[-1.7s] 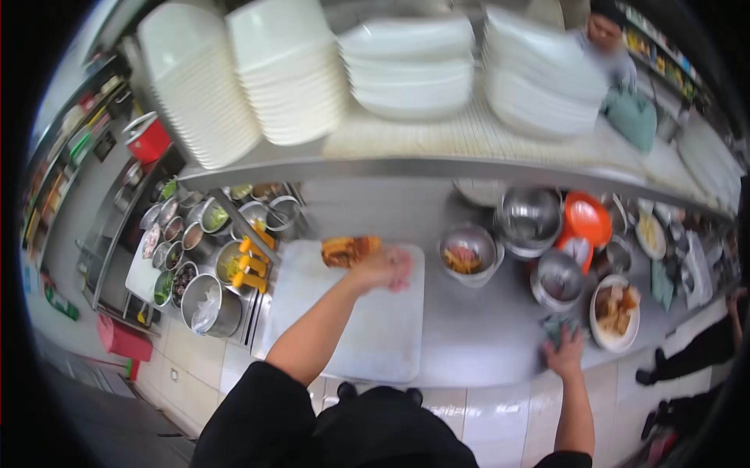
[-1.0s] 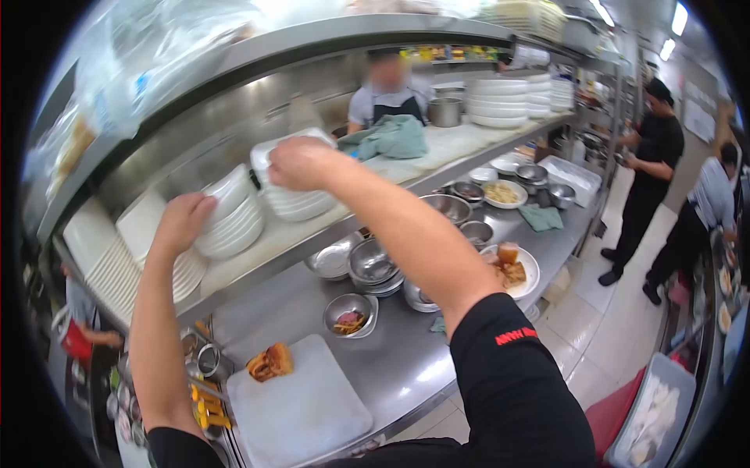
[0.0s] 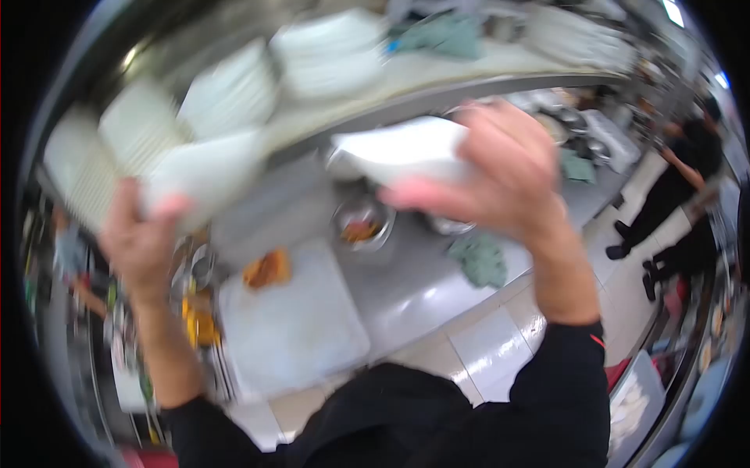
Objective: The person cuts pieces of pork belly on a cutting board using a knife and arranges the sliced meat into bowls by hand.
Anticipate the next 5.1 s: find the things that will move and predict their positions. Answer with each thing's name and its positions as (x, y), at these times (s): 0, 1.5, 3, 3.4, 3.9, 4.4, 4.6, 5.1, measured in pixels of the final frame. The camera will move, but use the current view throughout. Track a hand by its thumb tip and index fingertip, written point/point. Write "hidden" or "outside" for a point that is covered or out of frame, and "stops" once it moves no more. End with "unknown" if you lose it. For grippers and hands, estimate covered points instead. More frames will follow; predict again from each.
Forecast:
yellow-handled knife: hidden (139, 387) (243, 372) (244, 359) (252, 360) stops
browned pork belly chunk: (258, 274) (254, 278) (271, 342) (267, 347) (268, 345) (268, 348) (269, 348) (275, 348)
white square bowl: (202, 173) hidden (367, 272) stops
white square bowl: (404, 152) hidden (430, 264) stops
left hand: (184, 191)/(157, 206) (144, 405)/(135, 396) (245, 405)/(242, 400) (246, 402)/(242, 394) (249, 399)/(249, 393) (244, 400)/(242, 390) (247, 405)/(245, 393) (250, 407)/(247, 394)
right hand: (392, 202)/(468, 166) (260, 282)/(251, 249) (261, 332)/(274, 324) (267, 352)/(265, 328) (269, 350)/(266, 328) stops

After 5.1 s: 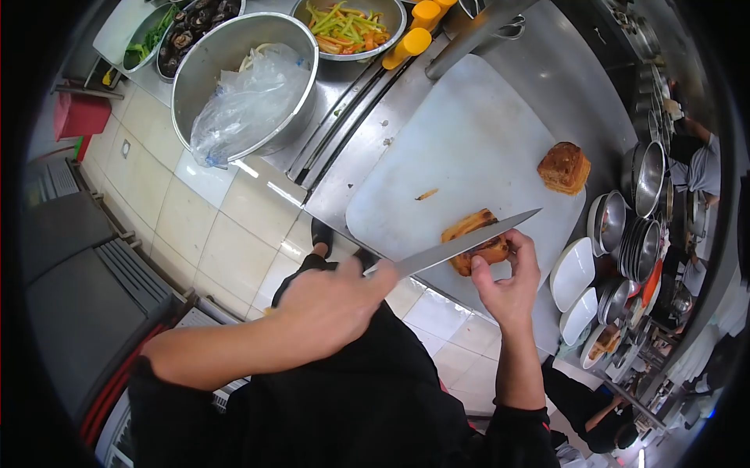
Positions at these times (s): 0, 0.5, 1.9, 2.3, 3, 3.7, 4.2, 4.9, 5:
yellow-handled knife: (452, 248) (442, 242) (411, 175) (479, 157) (504, 169) hidden hidden hidden hidden
browned pork belly chunk: (475, 242) (477, 242) (448, 263) (543, 239) stops
left hand: (364, 299)/(376, 270) (372, 288)/(383, 260) (356, 216)/(349, 199) (420, 220)/(428, 181) (459, 230)/(462, 185) (58, 175)/(44, 160) unknown
right hand: (479, 260)/(503, 233) (478, 258)/(502, 231) (442, 291)/(466, 253) (501, 278)/(546, 271) (502, 259)/(545, 234) unknown

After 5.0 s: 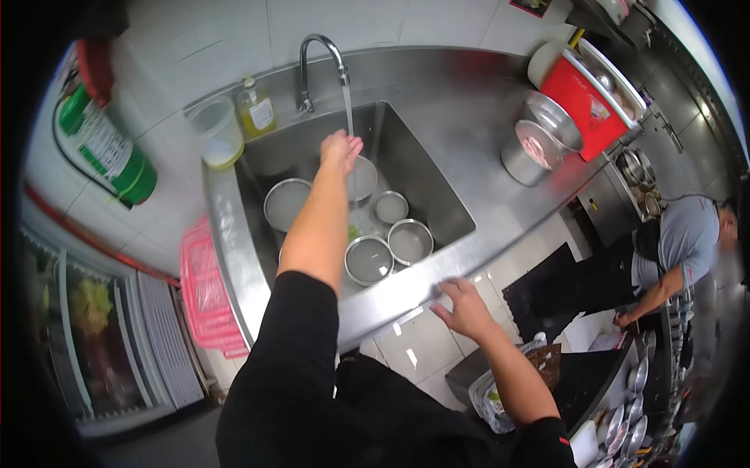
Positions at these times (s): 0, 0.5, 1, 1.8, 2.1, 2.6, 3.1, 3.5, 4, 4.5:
left hand: (345, 127)/(347, 129) (317, 111)/(311, 105) (512, 370)/(516, 352) outside unknown
right hand: (435, 312)/(442, 288) (487, 348)/(497, 343) outside outside outside unknown

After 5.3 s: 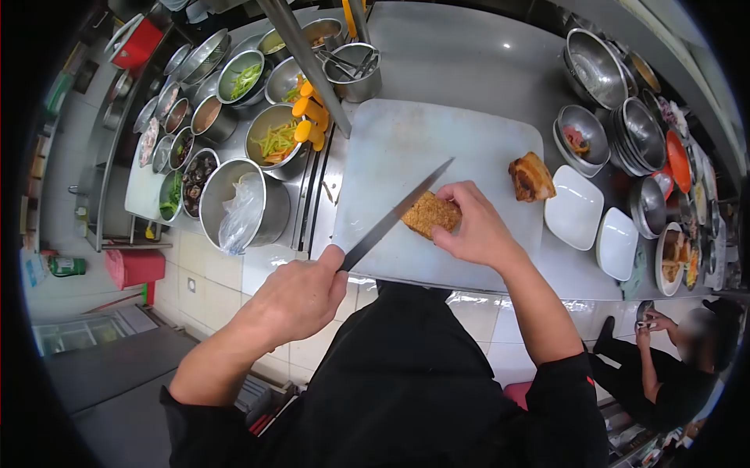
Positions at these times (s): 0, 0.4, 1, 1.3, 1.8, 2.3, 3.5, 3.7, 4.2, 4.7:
yellow-handled knife: (384, 223) (387, 258) (421, 220) (414, 249) (400, 274) (439, 227) (373, 247) (412, 209) (381, 259) (412, 205)
crispy golden pork belly chunk: (431, 215) (430, 218) (430, 218) (434, 220) (433, 217) (428, 212) (424, 211) (425, 207) (421, 208) (400, 193)
pork belly slice: hidden hidden hidden hidden hidden (466, 249) (508, 223) stops
left hand: (340, 276)/(327, 269) (346, 308)/(334, 299) (396, 267)/(386, 261) (373, 303)/(357, 292) (375, 321)/(363, 309) (413, 274)/(400, 271) (337, 292)/(323, 283) (370, 259)/(359, 249) (361, 298)/(349, 289) (381, 248)/(372, 243)
right hand: (440, 229)/(446, 196) (440, 230)/(446, 208) (443, 234)/(448, 214) (452, 238)/(457, 219) (452, 237)/(457, 222) (459, 265)/(475, 233) (428, 218)/(435, 198) (425, 218)/(433, 200) (427, 218)/(433, 199) (472, 240)/(474, 202)

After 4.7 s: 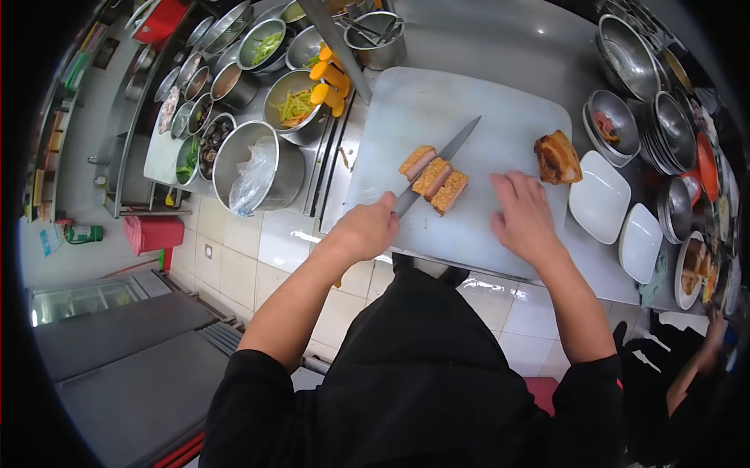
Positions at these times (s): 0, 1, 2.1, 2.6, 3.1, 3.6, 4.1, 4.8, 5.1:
yellow-handled knife: (429, 175) (356, 193) (402, 144) (400, 154) (367, 171) (383, 198) (382, 209) (430, 175) (398, 215)
crispy golden pork belly chunk: (417, 161) (409, 167) (409, 156) (411, 155) (411, 156) (404, 122) stops
pork belly slice: (432, 177) (432, 177) (432, 177) (432, 177) (432, 177) (432, 194) (425, 173) (430, 174) (431, 174)
left hand: (393, 217)/(384, 212) (339, 240)/(335, 243) (369, 196)/(363, 188) (368, 203)/(361, 194) (345, 219)/(338, 211) (339, 238)/(336, 230) (337, 264)/(330, 255) (389, 229)/(384, 217) (357, 262)/(352, 249)
right hand: (490, 218)/(494, 177) (409, 179)/(409, 146) (413, 173)/(417, 149) (423, 174)/(428, 154) (421, 175)/(429, 145) (460, 216)/(446, 173) (431, 195)/(436, 165) (435, 198)/(442, 175) (442, 201)/(450, 178)

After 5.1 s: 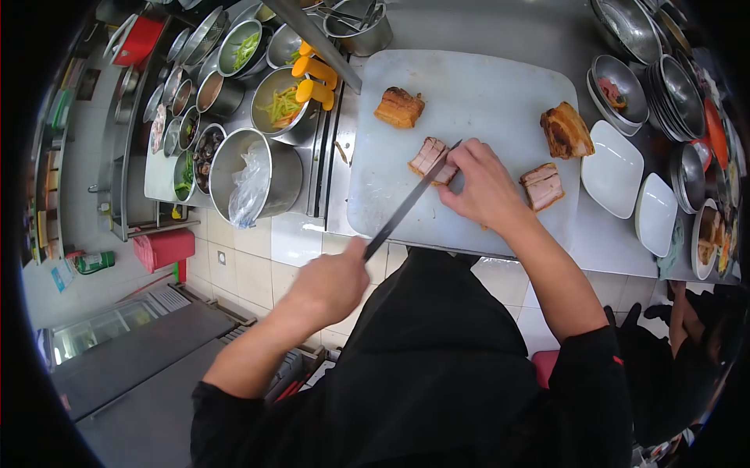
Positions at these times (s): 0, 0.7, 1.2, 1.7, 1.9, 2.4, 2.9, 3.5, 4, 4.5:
yellow-handled knife: (403, 208) (382, 187) (413, 213) (449, 177) (442, 191) (452, 187) (462, 192) (406, 206) (456, 230) (489, 211)
pork belly slice: (541, 186) (541, 186) (541, 186) (541, 186) (541, 186) (541, 186) (541, 186) (541, 186) (504, 209) (506, 209)
pork belly slice: (434, 161) (404, 152) stops
pork belly slice: hidden (476, 199) (456, 191) (455, 187) (459, 189) (462, 187) (457, 178) (452, 186) stops
left hand: (366, 263)/(359, 249) (345, 249)/(337, 241) (373, 274)/(362, 265) (414, 239)/(405, 231) (402, 246)/(392, 237) (410, 240)/(400, 232) (424, 249)/(412, 242) (377, 271)/(368, 267) (416, 295)/(407, 285) (441, 266)/(432, 255)
right hand: (448, 188)/(455, 163) (478, 205)/(460, 151) (457, 214)/(465, 173) (456, 208)/(462, 176) (463, 212)/(472, 182) (469, 215)/(478, 188) (464, 213)/(478, 174) (476, 220)/(482, 161) (512, 231)/(520, 191) (504, 227)/(515, 198)

